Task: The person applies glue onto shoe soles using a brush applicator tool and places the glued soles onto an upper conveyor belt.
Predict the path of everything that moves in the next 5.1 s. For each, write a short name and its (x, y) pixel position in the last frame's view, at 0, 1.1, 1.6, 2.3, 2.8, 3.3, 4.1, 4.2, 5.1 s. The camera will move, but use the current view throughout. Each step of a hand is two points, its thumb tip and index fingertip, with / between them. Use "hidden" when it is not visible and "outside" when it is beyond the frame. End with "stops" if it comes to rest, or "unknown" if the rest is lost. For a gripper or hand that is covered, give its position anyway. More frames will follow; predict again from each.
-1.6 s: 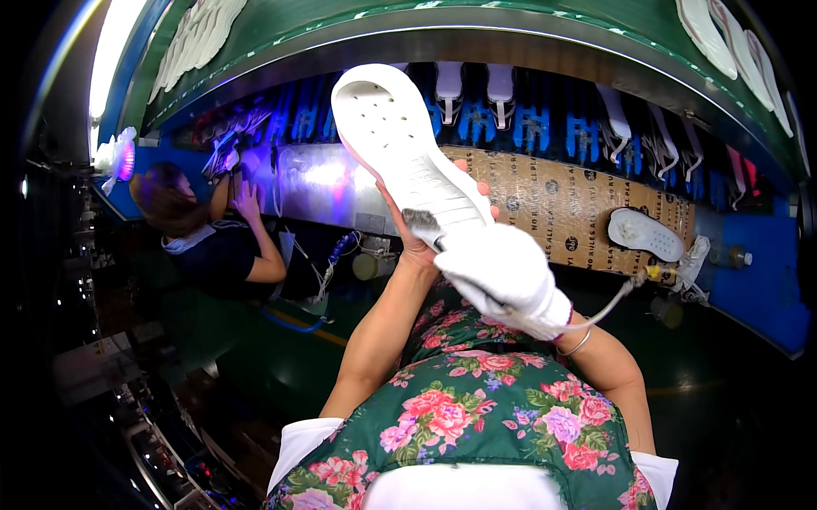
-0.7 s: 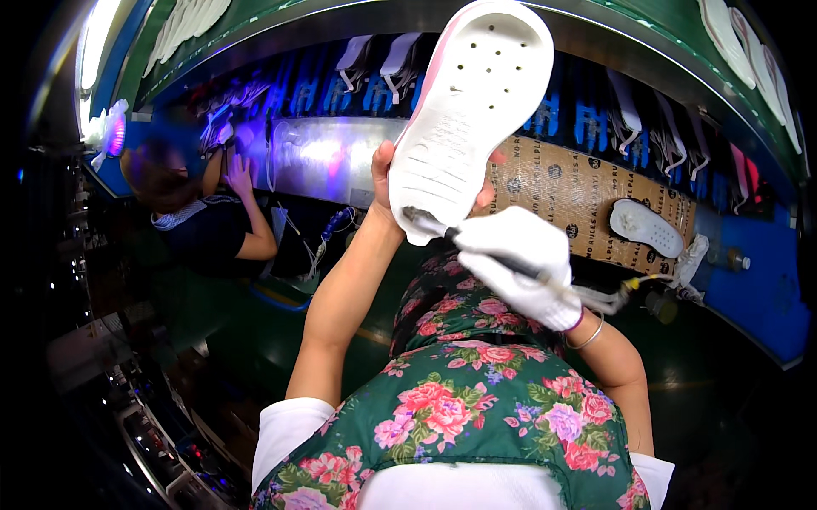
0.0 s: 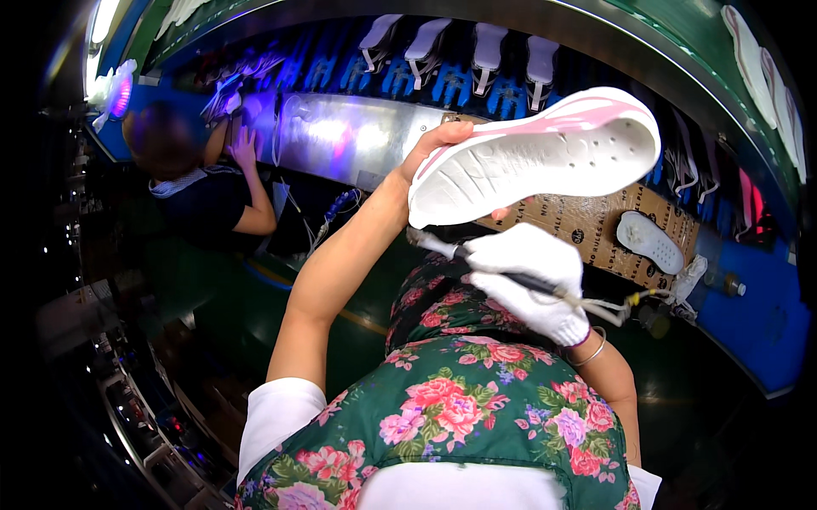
white sole with pink trim: (534, 158) (493, 119) (487, 174) (504, 119) (510, 134) (465, 108) outside stops
glue brush with hose: (472, 260) (476, 257) (541, 154) (453, 271) (467, 229) (499, 248) (559, 226) (556, 221) (522, 191)
left hand: (463, 118)/(536, 144) (404, 107)/(501, 112) (434, 148)/(504, 154) (404, 104)/(508, 113) (424, 107)/(510, 120) (381, 92)/(483, 99) outside outside outside
right hand: (474, 281)/(474, 265) (482, 266)/(479, 245) (531, 187)/(526, 176) (465, 285)/(461, 265) (466, 258)/(464, 241) (504, 265)/(502, 245) (563, 230)/(568, 215) (559, 225)/(563, 210) (531, 193)/(535, 180)

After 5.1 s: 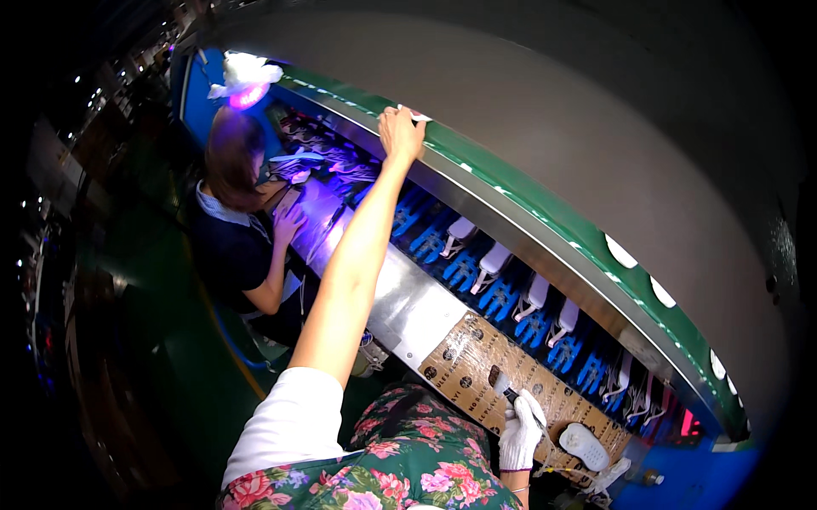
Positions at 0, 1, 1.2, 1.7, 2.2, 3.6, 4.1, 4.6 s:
glue brush with hose: (513, 398) (500, 406) (506, 411) (532, 404) (526, 401) (517, 408) (493, 409) (488, 410)
white sole with pink trim: (417, 117) (454, 435) (467, 431) (520, 426) (510, 427) (474, 407) (465, 385) (453, 373)
left hand: (423, 123)/(407, 114) (461, 367)/(477, 372) (441, 382)/(482, 411) (455, 367)/(522, 408) (476, 384)/(517, 399) (458, 365)/(503, 397) (451, 345)/(486, 356) (439, 332)/(482, 349)
right hand: (520, 402)/(525, 392) (505, 419)/(511, 405) (504, 423)/(511, 411) (528, 415)/(543, 401) (518, 421)/(526, 410) (513, 419)/(521, 408) (485, 422)/(493, 413) (489, 418)/(495, 406)

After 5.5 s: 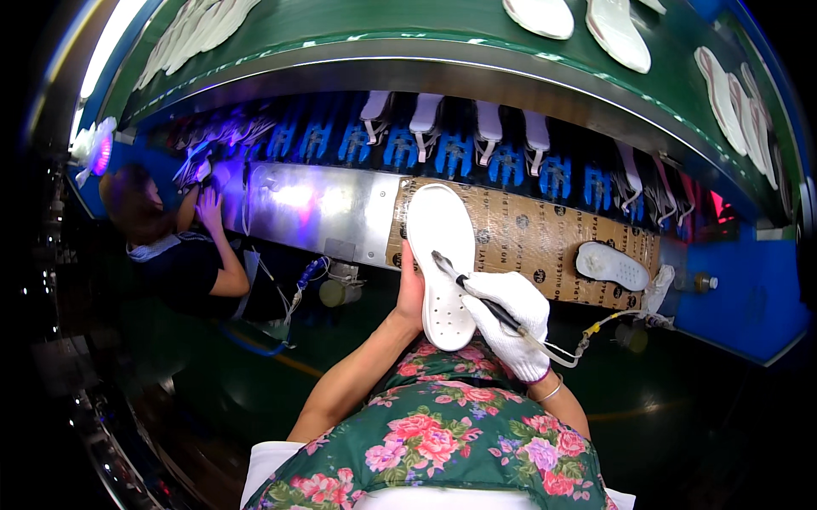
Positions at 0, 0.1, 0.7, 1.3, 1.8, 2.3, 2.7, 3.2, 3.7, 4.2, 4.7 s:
glue brush with hose: (470, 288) (471, 289) (477, 303) (488, 278) (498, 268) (510, 303) (510, 293) (521, 273) (525, 278) (531, 279) (531, 282)
white sole with pink trim: (443, 265) (446, 268) (443, 271) (379, 227) stops
black and pink shoe upper on a last: (425, 116) (425, 116) (425, 116) (425, 116) (425, 116) (425, 116) (426, 113) (421, 134) (423, 141) (427, 134) (422, 111)
left hand: (402, 239)/(459, 232) (402, 240)/(459, 234) (389, 243)/(459, 245) (359, 209)/(386, 216) (400, 172)/(387, 155) (442, 136)/(430, 134) (420, 115)/(414, 129) (390, 131)/(413, 158) (393, 137)/(420, 162) (407, 127)/(427, 149) (425, 111)/(419, 132)
right hand: (471, 301)/(475, 285) (471, 302)/(477, 286) (476, 312)/(477, 295) (490, 282)/(492, 267) (502, 273)/(508, 261) (514, 307)/(523, 299) (514, 297)/(521, 288) (526, 278)/(533, 267) (533, 284)/(539, 272) (537, 285)/(544, 275) (537, 288)/(545, 279)

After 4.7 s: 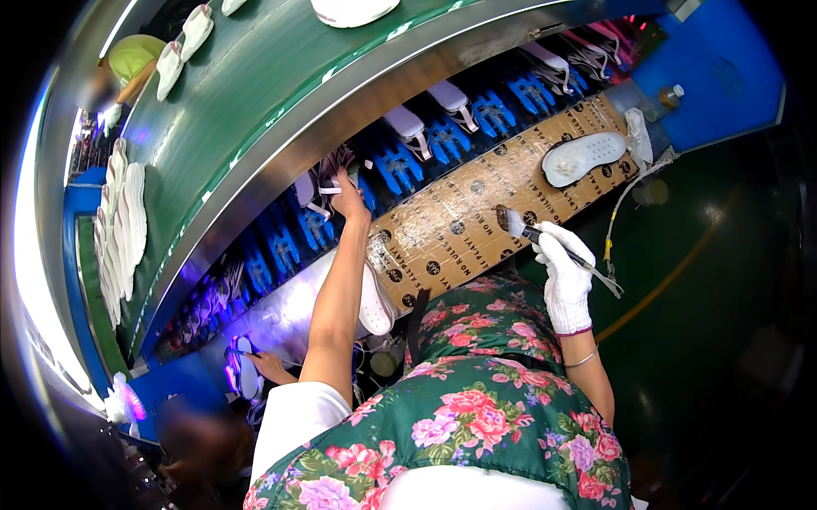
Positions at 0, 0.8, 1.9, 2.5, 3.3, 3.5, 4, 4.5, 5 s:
glue brush with hose: (537, 237) (522, 240) (475, 244) (478, 271) (447, 250) (446, 300) (439, 288) (439, 338) (437, 340)
white sole with pink trim: (373, 298) (373, 298) (366, 299) (381, 352) (429, 341) (419, 337) (389, 335) (336, 345) (332, 328)
left hand: (341, 165)/(351, 185) (372, 175)/(361, 176) (408, 270)/(375, 266) (406, 288)/(438, 243) (395, 275)/(461, 217) (386, 284)/(443, 223) (351, 287)/(415, 224) (319, 294)/(416, 243) (302, 294)/(377, 241)
right hand: (545, 239)/(546, 224) (528, 241)/(529, 228) (484, 240)/(473, 228) (492, 273)/(471, 253) (479, 283)/(450, 270) (472, 306)/(458, 298) (472, 307)/(448, 302) (461, 344)/(444, 342) (463, 351)/(446, 353)

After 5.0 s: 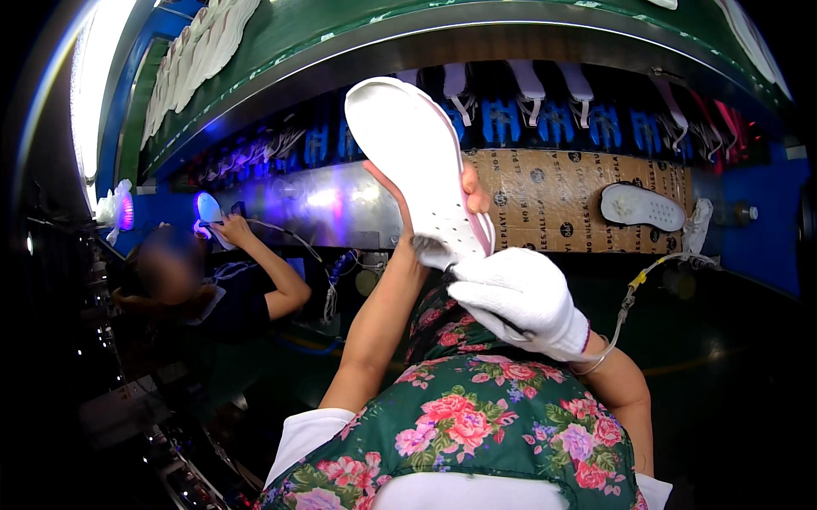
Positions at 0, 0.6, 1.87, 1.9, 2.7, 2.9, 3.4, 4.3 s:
glue brush with hose: (462, 270) (463, 264) (455, 288) (458, 277) (513, 201) (501, 231) (497, 213) (470, 194)
white sole with pink trim: (420, 173) (454, 168) (480, 225) (481, 223) (482, 195) (478, 209) (469, 192) (463, 183)
left hand: (358, 170)/(457, 158) (381, 140)/(493, 157) (520, 203)/(504, 203) (521, 203)/(505, 202) (471, 171)/(504, 164) (446, 185)/(487, 187) (403, 202)/(501, 171) (412, 198)/(495, 167)
right hand: (476, 295)/(465, 285) (472, 294)/(461, 281) (466, 305)/(458, 291) (468, 299)/(460, 284) (517, 220)/(515, 196) (500, 254)/(500, 232) (508, 246)/(510, 222) (474, 236)/(471, 211)

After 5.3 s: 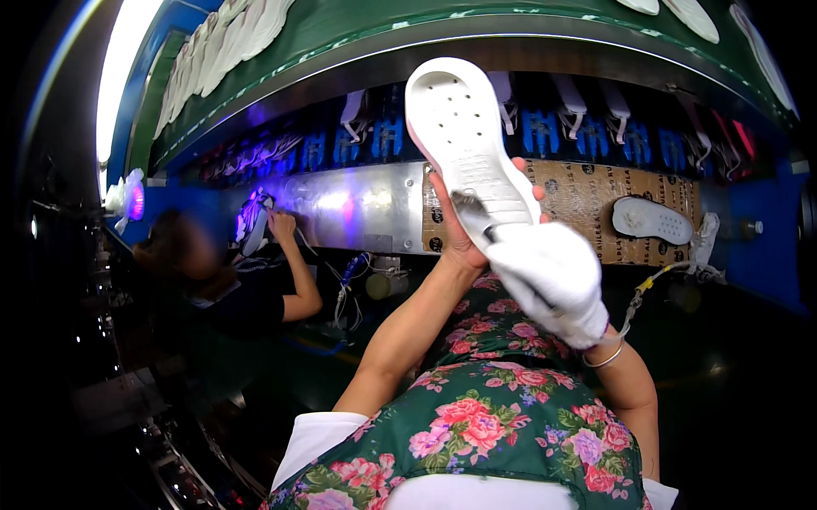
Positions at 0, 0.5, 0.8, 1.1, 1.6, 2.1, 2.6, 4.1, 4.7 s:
glue brush with hose: (495, 240) (507, 255) (500, 274) (486, 281) (494, 269) (524, 246) (569, 245) (565, 242) (569, 205)
white sole with pink trim: (468, 156) (503, 158) (523, 160) (546, 183) (542, 178) (508, 170) (475, 180) hidden hidden
white sole with pink trim: (273, 19) (273, 19) (273, 19) (273, 19) (273, 19) (273, 19) (273, 19) hidden (337, 221)
left hand: (417, 175)/(509, 156) (421, 164)/(515, 146) (418, 166)/(527, 163) (444, 155)/(536, 159) (438, 159)/(531, 162) (444, 158)/(511, 159) (389, 209)/(494, 173) (297, 29)/(268, 28) (282, 169)/(278, 159)
right hand: (508, 267)/(503, 251) (506, 285)/(503, 269) (507, 293)/(505, 274) (498, 309)/(485, 293) (501, 292)/(500, 275) (527, 262)/(525, 243) (574, 264)/(575, 241) (570, 241)/(570, 229) (578, 214)/(575, 193)

